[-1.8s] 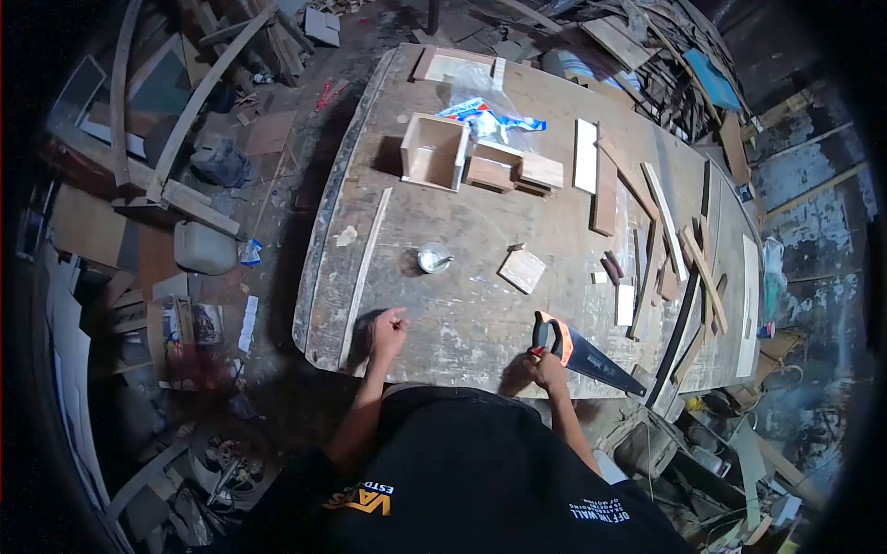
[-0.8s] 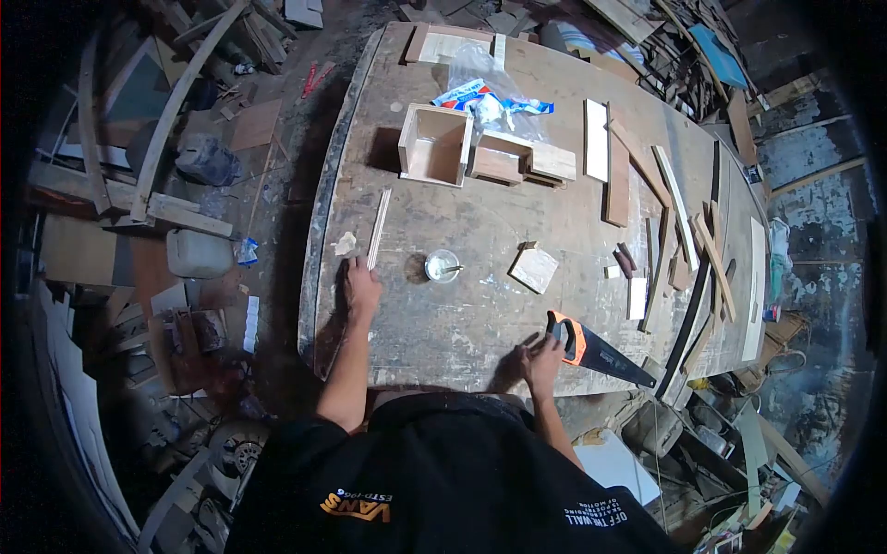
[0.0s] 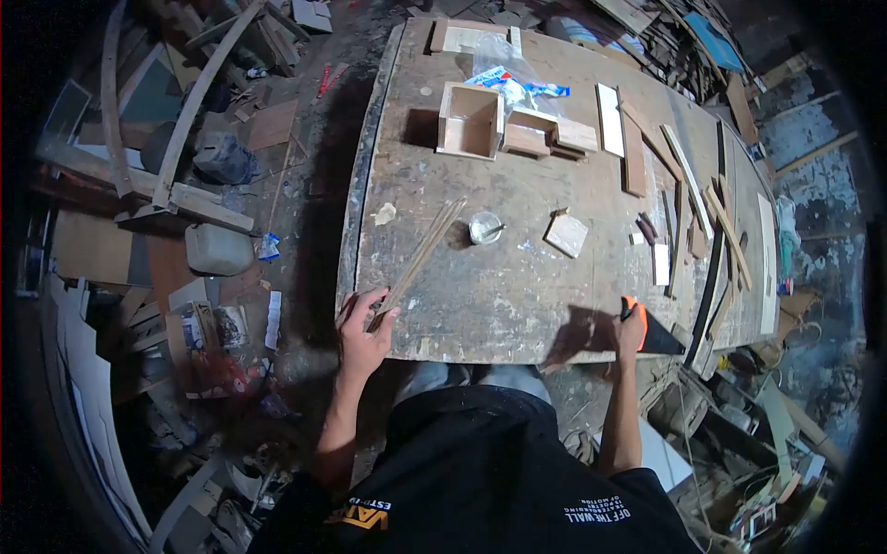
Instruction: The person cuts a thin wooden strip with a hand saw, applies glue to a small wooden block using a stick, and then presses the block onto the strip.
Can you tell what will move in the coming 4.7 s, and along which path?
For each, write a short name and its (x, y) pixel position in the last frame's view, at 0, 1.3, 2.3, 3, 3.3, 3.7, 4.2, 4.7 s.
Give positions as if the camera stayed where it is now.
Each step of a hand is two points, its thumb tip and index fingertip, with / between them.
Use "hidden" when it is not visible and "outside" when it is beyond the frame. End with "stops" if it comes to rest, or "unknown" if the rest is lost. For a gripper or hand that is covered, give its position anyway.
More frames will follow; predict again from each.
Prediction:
hand saw with orange handle: (649, 332) (497, 511) (348, 454) (346, 451) (346, 453) (384, 455) (358, 443) (355, 390)
long thin wooden strip: (416, 266) (383, 309) (380, 294) (372, 305) (372, 305) (372, 305) (372, 299) (381, 289)
left hand: (394, 309)/(383, 290) (375, 283)/(363, 279) (385, 261)/(374, 241) (314, 425)/(306, 411) (316, 425)/(308, 418) (312, 428)/(304, 428) (364, 355)/(379, 355) (376, 336)/(388, 346)
right hand: (621, 317)/(630, 304) (454, 541)/(448, 532) (329, 481)/(324, 475) (295, 414)/(312, 426) (288, 435)/(297, 465) (322, 451)/(325, 442) (325, 438)/(319, 437) (326, 388)/(313, 384)

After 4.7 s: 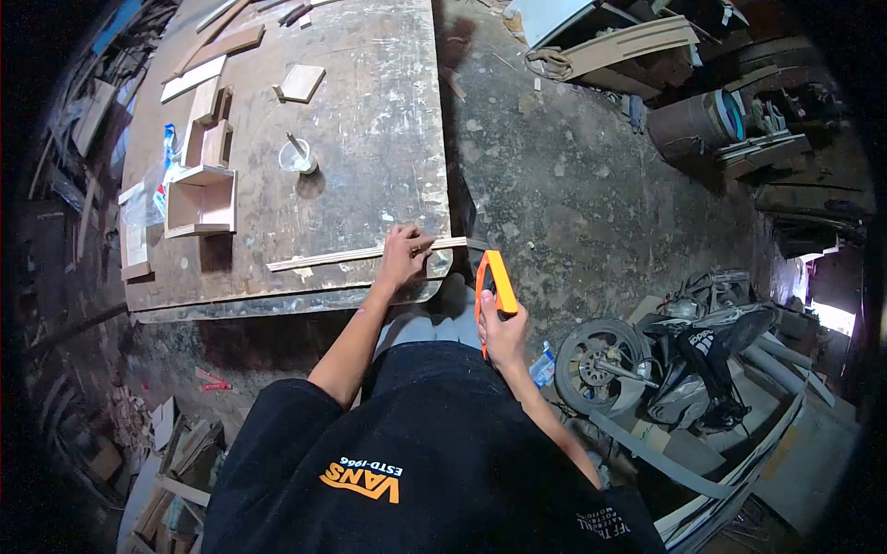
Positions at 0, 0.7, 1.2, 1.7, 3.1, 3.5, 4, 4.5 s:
hand saw with orange handle: (488, 266) (466, 269) (457, 271) (453, 272) (454, 256) (455, 257) (444, 262) (454, 254)
right hand: (485, 293)/(485, 312) (455, 298)/(463, 314) (444, 303)/(454, 310) (436, 307)/(447, 323) (440, 285)/(448, 301) (445, 262)/(453, 286) (422, 288)/(435, 308) (440, 283)/(446, 293)

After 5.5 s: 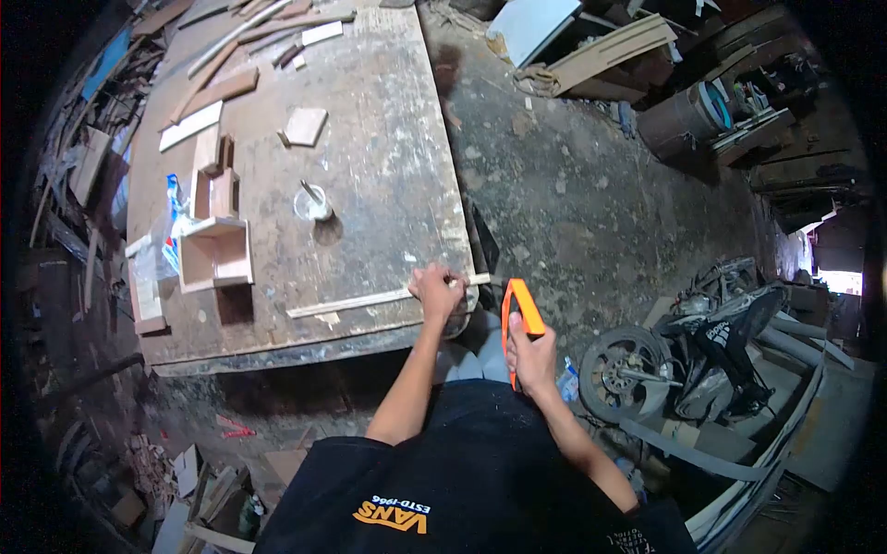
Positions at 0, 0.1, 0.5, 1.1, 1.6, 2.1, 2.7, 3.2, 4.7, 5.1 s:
hand saw with orange handle: (507, 284) (512, 284) (499, 302) (493, 301) (492, 302) (486, 297) (484, 283) (494, 301) (505, 277) (500, 289)
left hand: (464, 282)/(457, 282) (463, 282)/(458, 282) (464, 281)/(457, 280) (468, 281)/(460, 279) (465, 283)/(459, 280) (464, 281)/(457, 279) (463, 281)/(457, 280) (467, 281)/(430, 244) stops
right hand: (512, 315)/(513, 341) (519, 320)/(521, 343) (503, 328)/(508, 352) (493, 323)/(498, 348) (487, 326)/(493, 341) (482, 321)/(488, 340) (468, 291)/(480, 316) (479, 330)/(492, 355) (505, 292)/(515, 315) (497, 309)/(504, 331)

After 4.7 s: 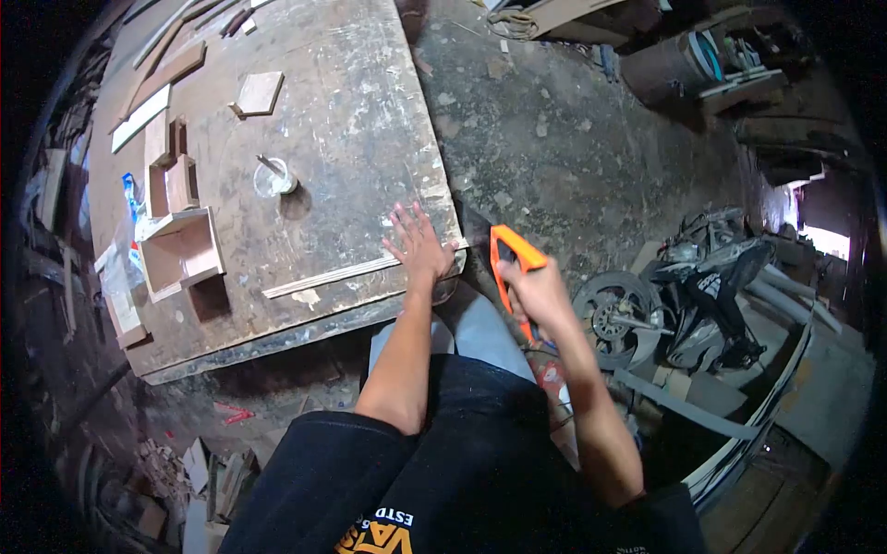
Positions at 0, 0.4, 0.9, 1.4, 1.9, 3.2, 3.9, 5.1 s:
hand saw with orange handle: (499, 245) (494, 257) (480, 257) (485, 247) (475, 247) (482, 263) (479, 243) (481, 256)
right hand: (500, 262)/(512, 287) (492, 280)/(501, 303) (475, 280)/(484, 299) (484, 250)/(493, 265) (473, 262)/(481, 282) (477, 286)/(487, 310) (480, 263)/(489, 277) (477, 280)/(488, 301)

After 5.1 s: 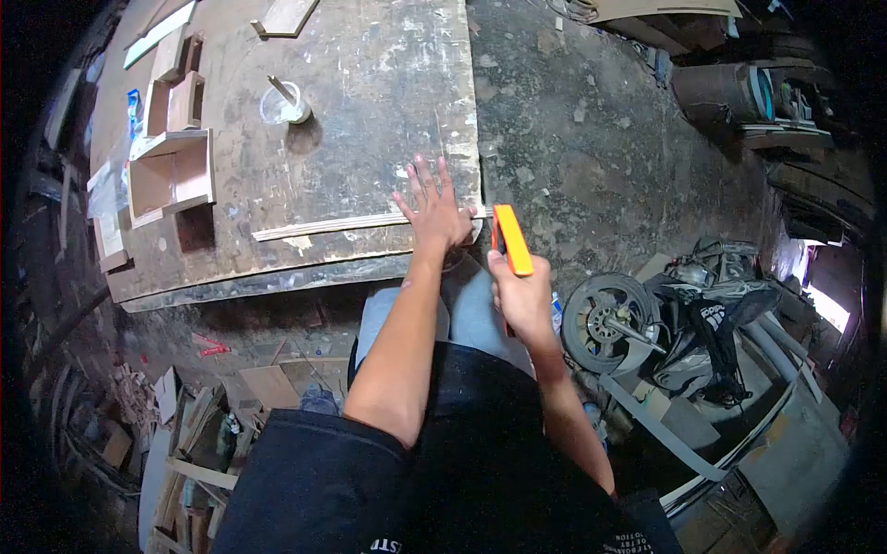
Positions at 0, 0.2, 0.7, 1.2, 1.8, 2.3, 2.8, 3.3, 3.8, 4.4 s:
right hand: (494, 259)/(501, 285) (488, 256)/(496, 284) (488, 240)/(500, 269) (491, 294)/(500, 307) (491, 255)/(496, 266) (502, 272)/(511, 281) (501, 256)/(509, 263) (495, 262)/(508, 274) (503, 288)/(514, 302) (493, 271)/(507, 287)

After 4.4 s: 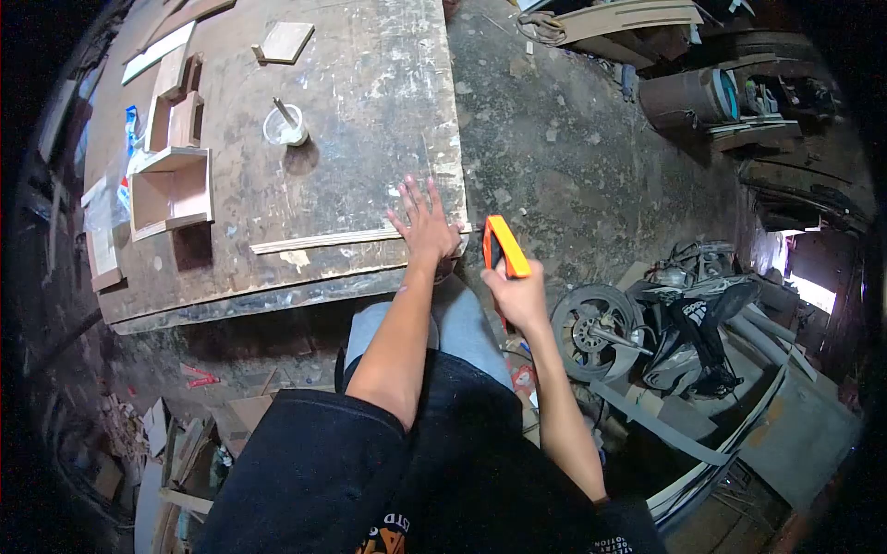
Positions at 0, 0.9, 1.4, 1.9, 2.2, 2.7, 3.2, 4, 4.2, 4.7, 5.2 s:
hand saw with orange handle: (496, 242) (488, 238) (492, 251) (488, 249) (491, 245) (486, 245) (488, 242) (497, 234) (497, 228) (488, 241) (499, 215)
right hand: (485, 273)/(498, 287) (477, 269)/(490, 282) (481, 282)/(492, 295) (476, 281)/(488, 293) (482, 279)/(494, 292) (476, 276)/(488, 290) (475, 271)/(487, 285) (485, 272)/(497, 285) (490, 259)/(496, 269) (477, 278)/(485, 286) (492, 223)/(501, 231)

